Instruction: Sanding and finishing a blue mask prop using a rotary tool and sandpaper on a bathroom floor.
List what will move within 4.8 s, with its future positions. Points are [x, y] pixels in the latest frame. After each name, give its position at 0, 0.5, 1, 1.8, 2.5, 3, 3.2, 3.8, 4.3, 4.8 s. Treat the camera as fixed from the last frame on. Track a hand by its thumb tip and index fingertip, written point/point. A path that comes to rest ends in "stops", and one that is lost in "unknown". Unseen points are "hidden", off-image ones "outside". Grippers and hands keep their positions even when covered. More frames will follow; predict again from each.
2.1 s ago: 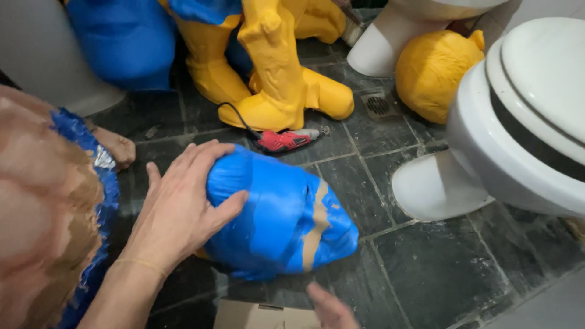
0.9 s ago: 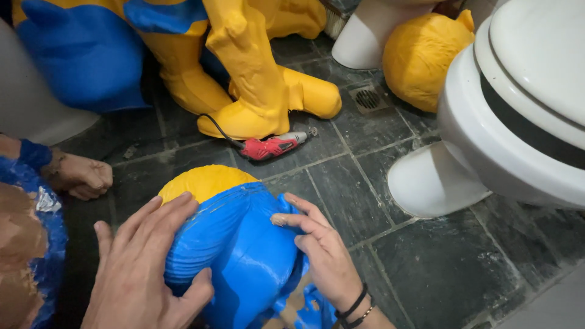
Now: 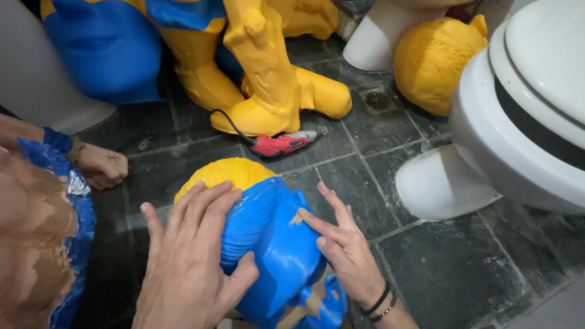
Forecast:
blue and yellow head-shaped mask prop: [261, 245] [245, 250] [246, 251] [238, 262] [234, 252] [258, 249] [262, 246] [249, 220] [252, 211] [250, 224]
red and black corded rotary tool: [285, 143] [285, 143] [285, 143] [285, 143] [285, 143] [285, 143] [285, 143] [288, 141] [296, 156] [329, 127]
left hand: [249, 260]/[232, 191] [251, 259]/[230, 194] [249, 250]/[224, 191] [246, 250]/[221, 190] [242, 237]/[208, 182] [246, 240]/[220, 178] [236, 238]/[214, 175] [236, 246]/[211, 181] [239, 248]/[215, 181] [238, 235]/[213, 175]
right hand: [319, 243]/[301, 212] [294, 272]/[275, 245] [313, 226]/[300, 208] [287, 268]/[272, 245] [288, 316]/[273, 290] [374, 311]/[399, 280] [380, 295]/[408, 262] [285, 156]/[274, 133] [289, 166]/[279, 146] [317, 126]/[329, 85]

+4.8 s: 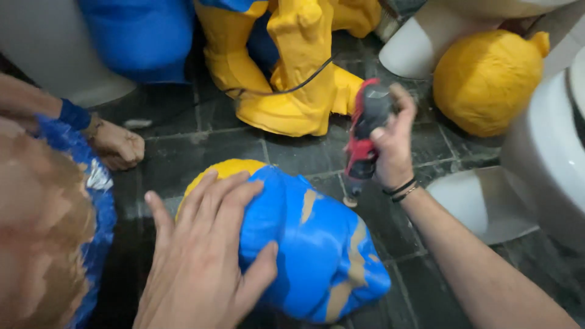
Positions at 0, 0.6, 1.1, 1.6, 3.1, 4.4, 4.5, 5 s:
blue and yellow head-shaped mask prop: [285, 242] [278, 261] [259, 258] [253, 257] [248, 255] [246, 253] [246, 252] [242, 249]
red and black corded rotary tool: [367, 135] [429, 92] [330, 104] [311, 103] [315, 191] [365, 238] [362, 247] [354, 282]
left hand: [270, 252]/[251, 179] [264, 226]/[239, 165] [265, 226]/[237, 165] [265, 225]/[237, 166] [273, 216]/[243, 164] [275, 208]/[243, 174] [275, 207]/[242, 174] [275, 199]/[238, 167]
right hand: [366, 137]/[385, 91] [505, 16]/outside [381, 30]/outside [365, 43]/outside [403, 149]/[431, 65] [450, 238]/[513, 145] [453, 240]/[509, 149] [441, 279]/[501, 178]

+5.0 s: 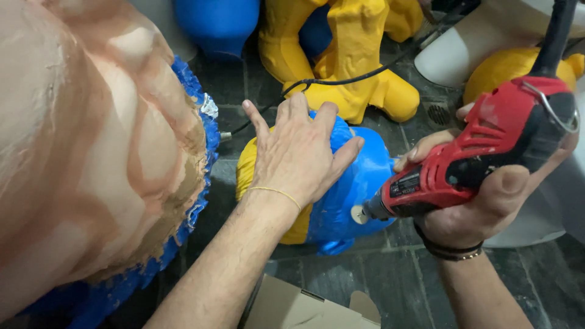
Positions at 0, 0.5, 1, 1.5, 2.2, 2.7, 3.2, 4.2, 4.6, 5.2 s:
blue and yellow head-shaped mask prop: [320, 185] [322, 185] [321, 186] [322, 184] [323, 186] [327, 181] [333, 187] [342, 189] stops
red and black corded rotary tool: [475, 154] [478, 176] [462, 193] [459, 203] [463, 204] [462, 195] [451, 71] [452, 58] [398, 55] [391, 62]
left hand: [358, 143]/[326, 117] [356, 141]/[324, 113] [358, 142]/[327, 108] [360, 140]/[327, 107] [362, 140]/[329, 106] [360, 141]/[327, 111] [362, 158]/[343, 122] [356, 168]/[353, 127] [356, 177]/[356, 133] [359, 178]/[355, 137]
right hand: [515, 188]/[562, 130] [539, 218]/[482, 132] [525, 231]/[473, 136] [518, 239]/[475, 153] [515, 220]/[454, 181] [519, 227]/[474, 165] [495, 52]/[511, 13] [474, 13]/outside [400, 12]/outside [390, 19]/outside

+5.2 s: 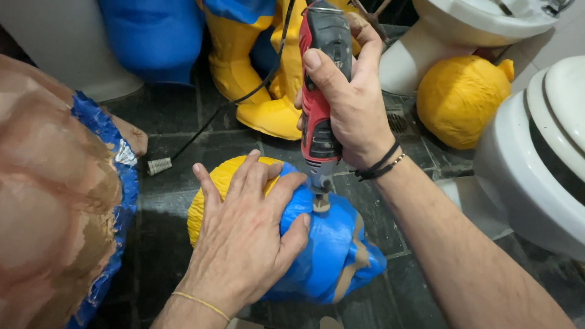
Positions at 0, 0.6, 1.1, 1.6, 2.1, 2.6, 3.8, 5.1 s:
blue and yellow head-shaped mask prop: [285, 231] [289, 233] [289, 235] [285, 231] [284, 231] [284, 229] [282, 229] [304, 230]
red and black corded rotary tool: [324, 96] [339, 111] [347, 117] [352, 108] [358, 119] [385, 105] [381, 109] [395, 175]
left hand: [303, 220]/[297, 175] [307, 242]/[303, 190] [310, 242]/[304, 192] [310, 237]/[302, 189] [304, 226]/[297, 180] [306, 223]/[298, 178] [301, 217]/[292, 174] [272, 216]/[271, 165]
right hand: [313, 56]/[343, 18] [340, 63]/[352, 60] [355, 66]/[357, 63] [358, 59]/[369, 50] [366, 76]/[383, 54] [401, 73]/[422, 57] [401, 77]/[420, 56] [375, 171]/[405, 131]

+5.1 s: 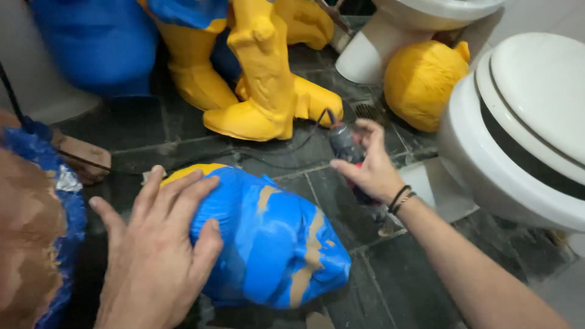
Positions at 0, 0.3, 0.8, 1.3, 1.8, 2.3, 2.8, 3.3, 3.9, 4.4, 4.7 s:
blue and yellow head-shaped mask prop: [251, 238] [267, 235] [273, 233] [270, 235] [263, 242] [248, 247] [244, 252] [245, 258] [240, 256] [249, 247] [231, 245]
red and black corded rotary tool: [355, 166] [353, 188] [364, 221] [359, 231] [360, 259] stops
left hand: [216, 227]/[211, 174] [216, 220]/[208, 175] [226, 213]/[209, 172] [227, 211]/[210, 174] [224, 212]/[211, 178] [222, 212]/[205, 181] [219, 213]/[203, 182] [210, 216]/[199, 185] [213, 214]/[202, 185] [226, 207]/[200, 173] [247, 205]/[212, 168]
right hand: [335, 165]/[360, 121] [344, 207]/[363, 168] [353, 237]/[374, 200] [354, 247]/[369, 210] [333, 269]/[335, 225] [324, 270]/[312, 226] [324, 267]/[338, 225] [349, 264]/[347, 232] [358, 289]/[320, 251] outside/[352, 304] outside

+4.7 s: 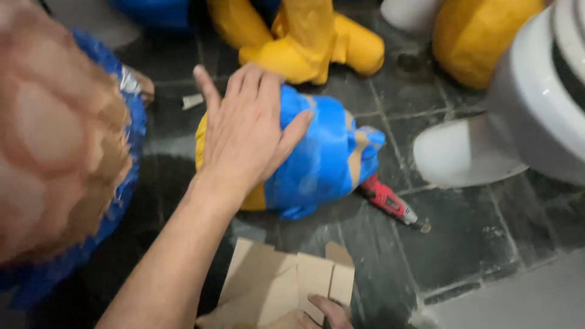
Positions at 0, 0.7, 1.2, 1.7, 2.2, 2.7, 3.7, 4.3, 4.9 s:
blue and yellow head-shaped mask prop: [288, 153] [291, 156] [325, 158] [329, 154] [317, 157] [302, 161] [286, 160] [294, 161] [299, 159]
left hand: [307, 115]/[277, 76] [310, 112]/[280, 79] [298, 132]/[287, 89] [306, 144]/[305, 104] [306, 128]/[305, 91] [307, 122]/[300, 88] [303, 112]/[289, 84] [304, 134]/[296, 100] [308, 141]/[300, 104]
right hand: [313, 310]/[320, 295] outside/[269, 319] [374, 260]/[379, 222] [367, 170]/[340, 142] [315, 201]/[305, 161] [326, 178]/[317, 129] [315, 207]/[302, 176] [331, 159]/[328, 120] [337, 155]/[334, 121]

